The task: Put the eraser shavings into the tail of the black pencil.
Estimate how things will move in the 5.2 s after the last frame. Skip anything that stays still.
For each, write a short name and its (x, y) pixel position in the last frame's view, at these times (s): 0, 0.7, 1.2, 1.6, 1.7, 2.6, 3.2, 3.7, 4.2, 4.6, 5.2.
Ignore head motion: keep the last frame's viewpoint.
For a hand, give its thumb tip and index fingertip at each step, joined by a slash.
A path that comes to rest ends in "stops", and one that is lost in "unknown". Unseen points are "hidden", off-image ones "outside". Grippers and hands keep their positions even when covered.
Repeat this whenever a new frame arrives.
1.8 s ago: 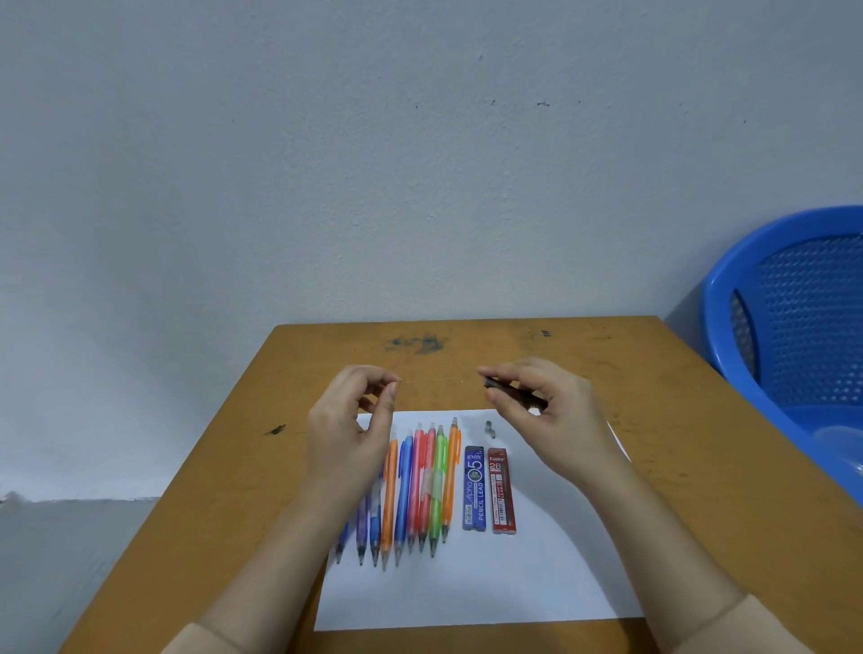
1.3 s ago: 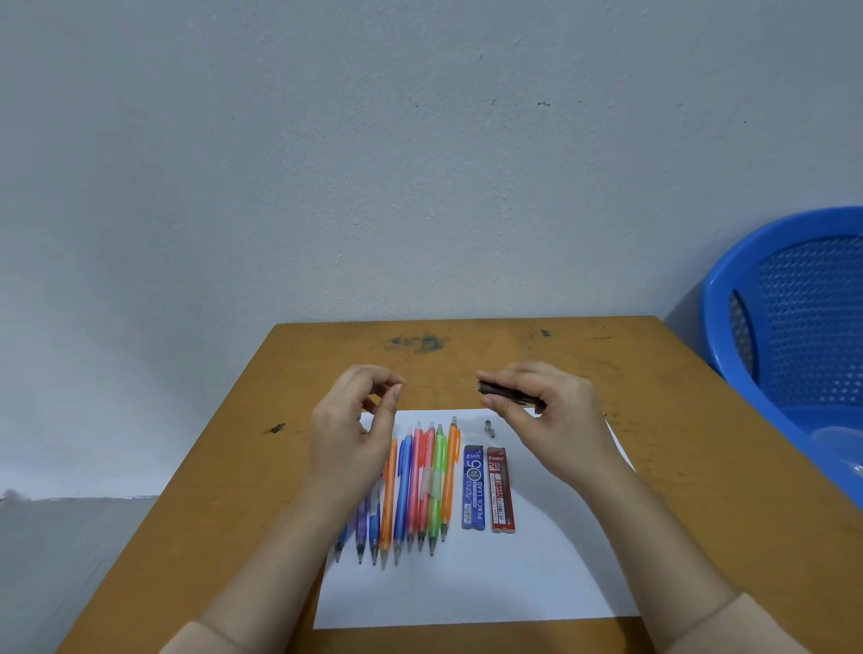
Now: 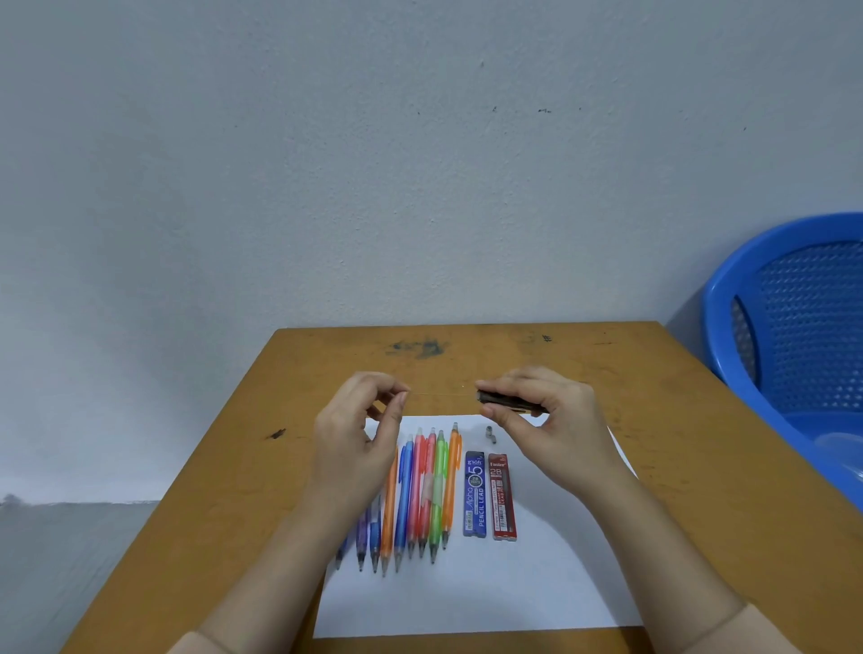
black mechanical pencil: (514, 402) (491, 416) (488, 381) (466, 403) (466, 401) (420, 393) (422, 398) (434, 406) (437, 407) (439, 413) (442, 404)
small white pencil eraser: (492, 440) (492, 440) (492, 440) (492, 440) (492, 440) (492, 440) (496, 425) (494, 387) (492, 389) (489, 406) (494, 392)
left hand: (402, 399)/(407, 392) (430, 407)/(439, 382) (462, 426)/(457, 379) (472, 429)/(461, 390) (456, 425)/(459, 394) (420, 409)/(422, 384) (422, 412)/(425, 389) (427, 418)/(430, 396) (427, 420)/(430, 396) (428, 421)/(426, 402) (423, 413)/(428, 393)
right hand: (484, 406)/(476, 382) (462, 419)/(451, 395) (476, 393)/(476, 358) (492, 388)/(489, 357) (491, 389)/(486, 359) (494, 427)/(502, 421) (502, 416)/(499, 429) (505, 384)/(497, 389) (504, 383)/(497, 389) (498, 400)/(500, 409) (495, 392)/(490, 391)

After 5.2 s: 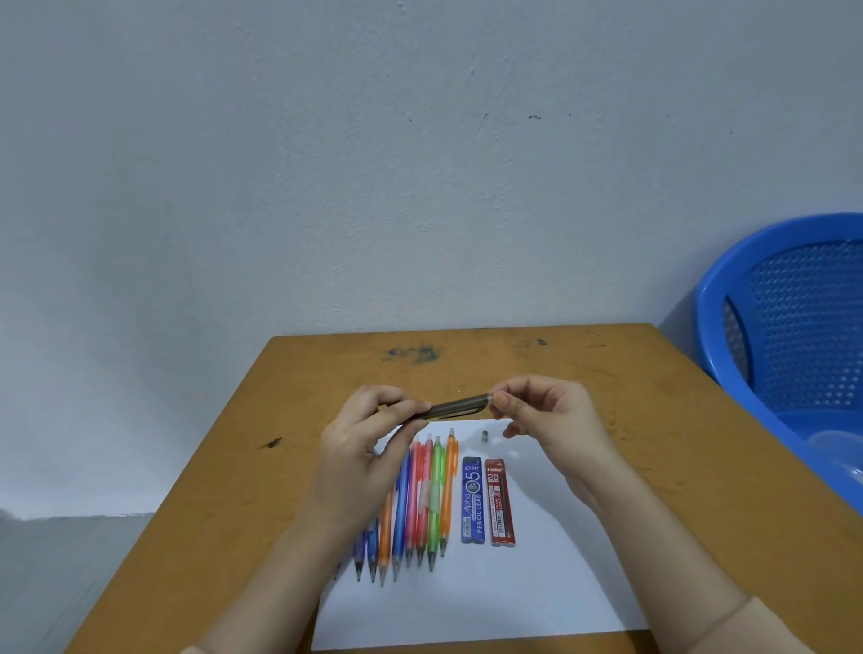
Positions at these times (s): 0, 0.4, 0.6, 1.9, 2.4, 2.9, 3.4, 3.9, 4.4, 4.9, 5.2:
black mechanical pencil: (438, 410) (426, 403) (428, 407) (432, 404) (436, 405) (442, 402) (502, 406) (516, 417) stops
small white pencil eraser: (489, 398) (475, 389) (477, 392) hidden hidden hidden hidden hidden hidden hidden hidden
small gray pencil cap: (484, 436) (484, 436) (483, 435) (486, 389) (484, 389) (491, 389) (548, 357) (574, 375) stops
left hand: (419, 419)/(424, 399) (408, 413)/(414, 395) (411, 417)/(416, 396) (415, 418)/(419, 397) (423, 418)/(422, 397) (418, 416)/(417, 395) (453, 447)/(462, 437) (424, 405)/(481, 477) (414, 400)/(479, 474) stops
right hand: (490, 397)/(486, 396) (494, 418)/(480, 408) (486, 427)/(474, 420) (491, 390)/(487, 373) (485, 388)/(486, 374) (491, 384)/(484, 388) (530, 358)/(516, 363) (568, 359)/(560, 384) (563, 367)/(564, 388) (569, 361)/(567, 383) (572, 359)/(564, 381)

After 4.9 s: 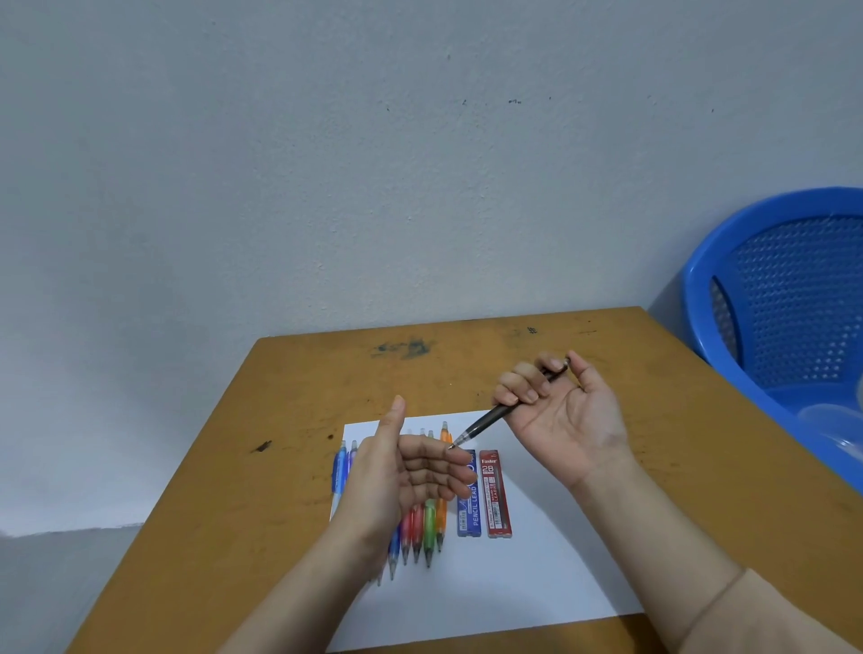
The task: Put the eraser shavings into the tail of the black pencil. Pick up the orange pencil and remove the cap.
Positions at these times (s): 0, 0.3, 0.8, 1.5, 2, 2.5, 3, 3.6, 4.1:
black mechanical pencil: (504, 407) (504, 406) (490, 407) (506, 387) (548, 437) (550, 395) (560, 436) (555, 423) (555, 423)
small gray pencil cap: (566, 361) (567, 358) (549, 344) (524, 324) (533, 375) stops
orange mechanical pencil: (442, 508) (442, 508) (442, 508) (442, 508) (442, 508) (442, 508) (442, 508) (442, 508) (421, 499)
left hand: (404, 396)/(474, 466) (403, 396)/(474, 467) (465, 449)/(467, 425) (437, 432)/(445, 418) (346, 416)/(333, 398) (338, 416)/(325, 401) stops
right hand: (558, 348)/(557, 371) (562, 346)/(554, 369) (532, 339)/(514, 352) (502, 362)/(524, 316) (530, 390)/(535, 354) (549, 392)/(543, 383) (547, 382)/(549, 372) (432, 443)/(440, 410) (430, 468)/(440, 416)

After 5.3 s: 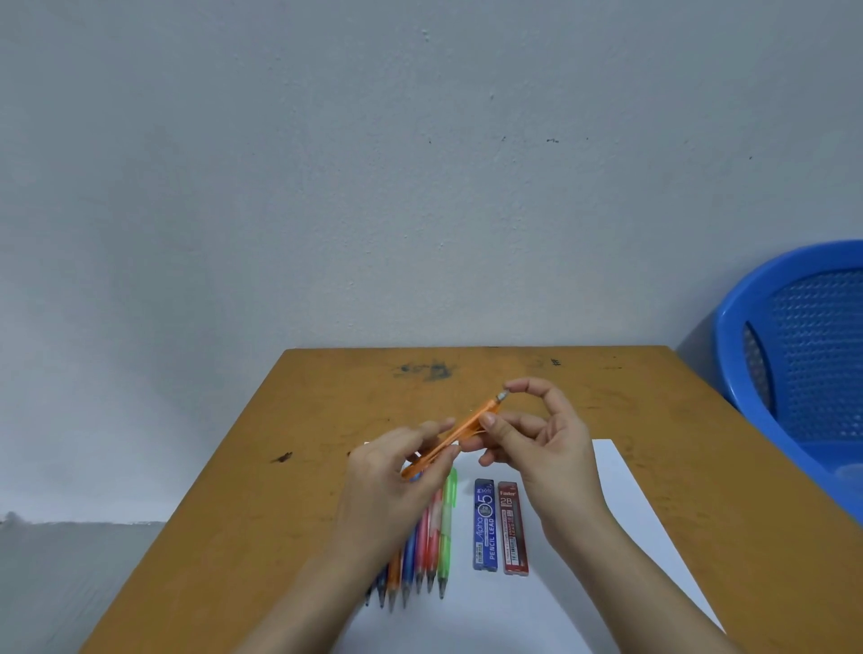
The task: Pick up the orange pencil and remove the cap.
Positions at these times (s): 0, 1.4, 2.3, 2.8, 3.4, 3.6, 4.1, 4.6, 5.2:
orange mechanical pencil: (452, 437) (431, 416) (431, 417) (438, 428) (451, 432) (452, 431) (437, 426) stops
small translucent pencil cap: (502, 395) (509, 419) (489, 465) stops
small white pencil eraser: hidden (476, 390) (475, 392) (486, 404) (498, 411) (501, 412) (504, 445) (497, 470) (494, 470)
left hand: (462, 449)/(457, 413) (425, 432)/(425, 405) (425, 432)/(425, 404) (436, 440)/(437, 413) (446, 446)/(448, 418) (446, 443)/(447, 418) (430, 442)/(431, 417) (429, 441)/(431, 416) (434, 441)/(442, 408)
right hand: (482, 414)/(498, 388) (507, 416)/(504, 417) (484, 451)/(485, 446) (503, 411)/(499, 389) (503, 409)/(499, 402) (505, 409)/(497, 405) (508, 437)/(502, 446) (502, 459)/(494, 477) (499, 415)/(504, 390)

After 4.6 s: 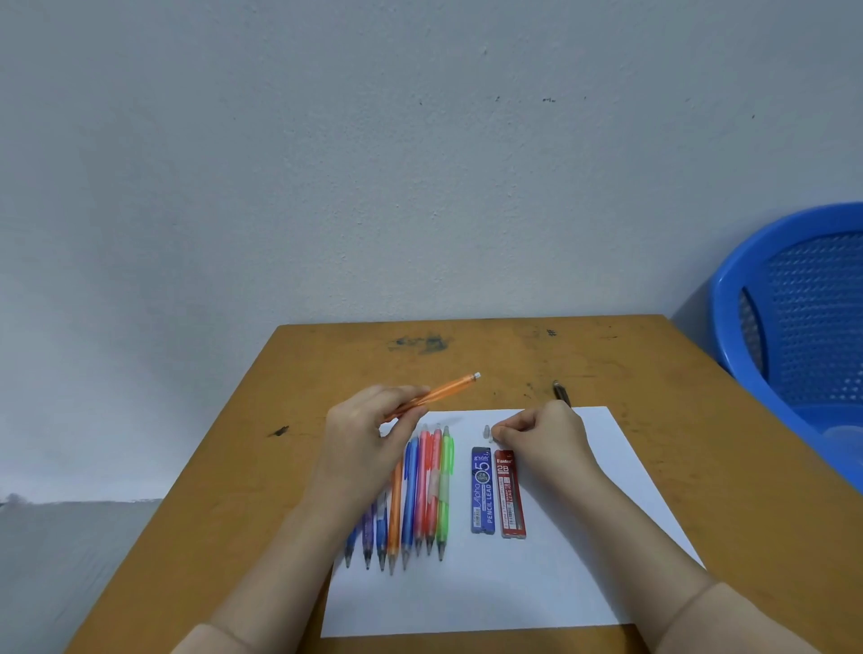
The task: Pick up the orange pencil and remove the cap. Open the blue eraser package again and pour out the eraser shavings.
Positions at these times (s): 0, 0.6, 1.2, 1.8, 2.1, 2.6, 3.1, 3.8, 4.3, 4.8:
orange mechanical pencil: (433, 395) (438, 391) (481, 397) (531, 470) (520, 481) (507, 481) stops
blue pencil lead case: (481, 490) (481, 490) (481, 490) (481, 490) (481, 490) (469, 488) (469, 489) (468, 493) (465, 495) (461, 419)
red pencil lead case: (510, 494) (510, 494) (510, 494) (510, 494) (505, 494) (491, 492) stops
left hand: (425, 410)/(427, 386) (431, 410)/(437, 377) (468, 424)/(474, 390) (337, 394)/(327, 381) (351, 404)/(333, 383) (349, 403)/(333, 384) (349, 403)/(334, 384) (349, 402)/(334, 383) (349, 401)/(333, 383) (445, 402)/(449, 379)
right hand: (499, 428)/(491, 445) (495, 384)/(500, 359) (487, 380)/(506, 352) (515, 417)/(517, 398) (503, 425)/(512, 409) (497, 425)/(498, 413) (508, 413)/(503, 407) (458, 530)/(448, 452) (452, 536)/(441, 459) (450, 473)/(453, 393)

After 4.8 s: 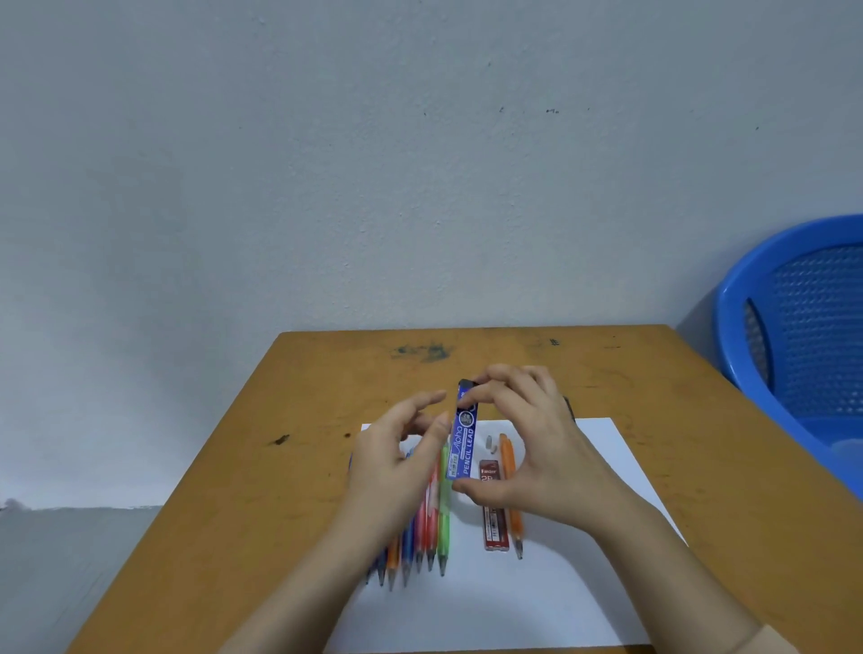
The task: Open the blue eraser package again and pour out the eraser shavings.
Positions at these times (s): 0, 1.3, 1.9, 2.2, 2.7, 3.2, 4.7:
blue pencil lead case: (462, 430) (453, 421) (452, 425) (452, 425) (466, 408) (513, 380) (482, 406)
left hand: (446, 413)/(451, 389) (451, 420)/(464, 403) (448, 425)/(462, 409) (450, 425)/(460, 410) (456, 422)/(460, 407) (424, 398)/(448, 395) (385, 382)/(443, 403)
right hand: (452, 486)/(455, 403) (488, 416)/(488, 390) (501, 410)/(485, 395) (508, 395)/(486, 396) (470, 413)/(465, 390) (500, 386)/(495, 351) (520, 405)/(475, 367)

